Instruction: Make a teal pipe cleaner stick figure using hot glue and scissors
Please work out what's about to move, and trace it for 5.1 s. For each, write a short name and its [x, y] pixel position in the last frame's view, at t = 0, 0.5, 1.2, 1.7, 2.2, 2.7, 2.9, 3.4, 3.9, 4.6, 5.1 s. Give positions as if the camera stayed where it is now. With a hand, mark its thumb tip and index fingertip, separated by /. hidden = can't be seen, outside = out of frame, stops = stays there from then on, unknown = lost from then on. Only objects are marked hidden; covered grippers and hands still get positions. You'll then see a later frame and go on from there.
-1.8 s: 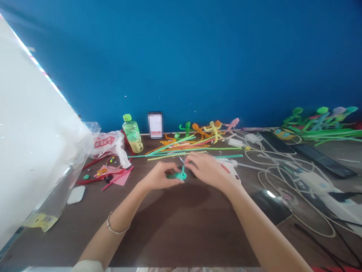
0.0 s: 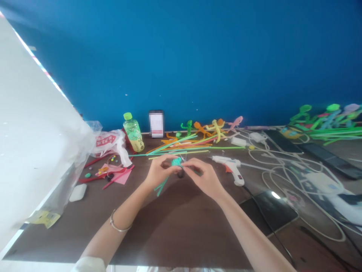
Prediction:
teal pipe cleaner figure: [174, 165] [172, 169] [175, 172] [175, 173] [175, 174] [175, 173] [176, 172] [182, 164] [182, 165] [181, 164] [179, 171]
left hand: [181, 168]/[178, 159] [179, 163]/[178, 159] [179, 163]/[183, 163] [179, 165]/[184, 165] [177, 166]/[181, 165] [177, 165]/[183, 168] [181, 171]/[184, 166] [180, 169]/[183, 160] [177, 168]/[185, 158] [178, 167]/[181, 158] [178, 170]/[185, 170]
right hand: [184, 167]/[181, 167] [184, 166]/[181, 168] [181, 167]/[186, 168] [183, 168]/[186, 168] [185, 167]/[181, 166] [185, 169]/[185, 166] [186, 168]/[186, 165] [188, 166]/[189, 164] [187, 167]/[188, 163] [189, 167]/[187, 165] [191, 175]/[183, 174]

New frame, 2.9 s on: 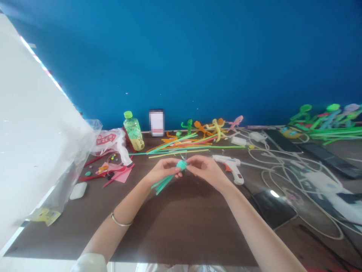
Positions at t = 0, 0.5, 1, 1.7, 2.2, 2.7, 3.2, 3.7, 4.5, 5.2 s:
teal pipe cleaner figure: [176, 171] [182, 163] [182, 164] [182, 163] [180, 170] [181, 174] [185, 169] [179, 162] [177, 167] [176, 169]
left hand: [181, 170]/[184, 165] [180, 168]/[183, 159] [178, 167]/[186, 157] [178, 166]/[182, 156] [178, 168]/[186, 169] [180, 172]/[183, 175] [185, 174]/[186, 163] [182, 168]/[182, 158] [180, 164]/[185, 161] [178, 165]/[182, 160]
right hand: [187, 166]/[187, 164] [188, 165]/[189, 163] [187, 166]/[188, 162] [190, 165]/[187, 163] [192, 173]/[184, 172] [192, 173]/[188, 174] [194, 163]/[193, 167] [188, 165]/[184, 165] [189, 167]/[186, 169] [187, 168]/[184, 168]

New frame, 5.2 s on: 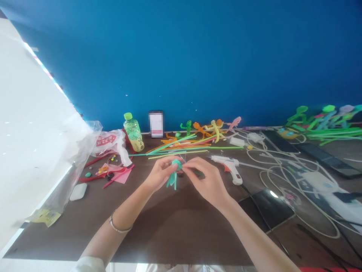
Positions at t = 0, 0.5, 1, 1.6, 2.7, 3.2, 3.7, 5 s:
teal pipe cleaner figure: [175, 169] [178, 170] [171, 157] [155, 144] [170, 151] [170, 152] [171, 153] [174, 164]
black-handled scissors: [186, 164] [186, 164] [186, 164] [188, 167] [178, 165] [178, 166] [177, 165] [185, 168]
left hand: [177, 165]/[181, 160] [179, 168]/[182, 162] [163, 150]/[163, 146] [148, 142]/[146, 138] [165, 151]/[165, 145] [166, 152]/[164, 146] [165, 152]/[164, 147] [172, 157]/[172, 151]
right hand: [186, 168]/[183, 169] [187, 167]/[185, 170] [206, 167]/[204, 164] [195, 174]/[193, 170] [174, 171]/[186, 175] [174, 169]/[187, 176] [173, 169]/[185, 176] [183, 160]/[182, 159]

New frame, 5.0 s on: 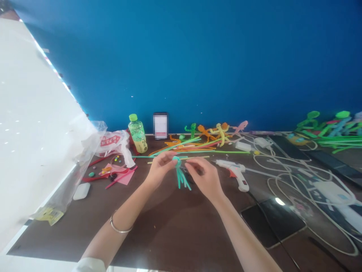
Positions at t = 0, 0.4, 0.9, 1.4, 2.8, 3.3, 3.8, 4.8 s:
teal pipe cleaner figure: [179, 168] [181, 171] [180, 177] [181, 176] [176, 170] [175, 166] stops
white hot glue gun: [235, 170] [235, 170] [235, 170] [235, 170] [235, 170] [237, 162] [238, 153] [209, 156]
left hand: [177, 161]/[177, 155] [184, 172]/[186, 160] [184, 178]/[188, 167] [186, 174]/[190, 167] [181, 169]/[183, 159] [179, 165]/[179, 154] stops
right hand: [187, 164]/[186, 163] [187, 166]/[186, 163] [190, 173]/[189, 169] [190, 175]/[190, 167] [227, 173]/[239, 178] unknown

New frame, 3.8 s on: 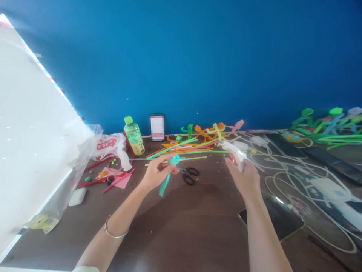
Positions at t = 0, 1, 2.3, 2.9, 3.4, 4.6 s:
white hot glue gun: [234, 153] [204, 157] [203, 157] [215, 154] [224, 166] [207, 156]
right hand: [227, 159]/[233, 162] [203, 168]/[205, 161] [204, 168]/[201, 161] [213, 166]/[221, 153] [220, 170]/[230, 168] [204, 166]/[213, 158]

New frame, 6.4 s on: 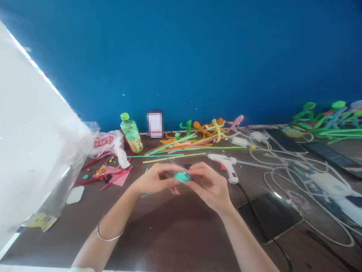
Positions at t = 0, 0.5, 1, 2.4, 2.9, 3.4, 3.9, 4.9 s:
teal pipe cleaner figure: [180, 178] [181, 179] [181, 183] [175, 163] [181, 172] [179, 176] [180, 176] [186, 174]
left hand: [180, 182]/[188, 172] [180, 182]/[183, 175] [182, 186]/[184, 180] [171, 165]/[176, 160] [176, 178]/[175, 177] [173, 180]/[177, 182] [175, 182]/[179, 182] [180, 179]/[183, 182]
right hand: [188, 180]/[187, 175] [187, 183]/[186, 177] [184, 189]/[185, 183] [179, 171]/[182, 164] [185, 189]/[185, 174] [189, 186]/[184, 181] [189, 187]/[184, 183] [190, 183]/[189, 177]

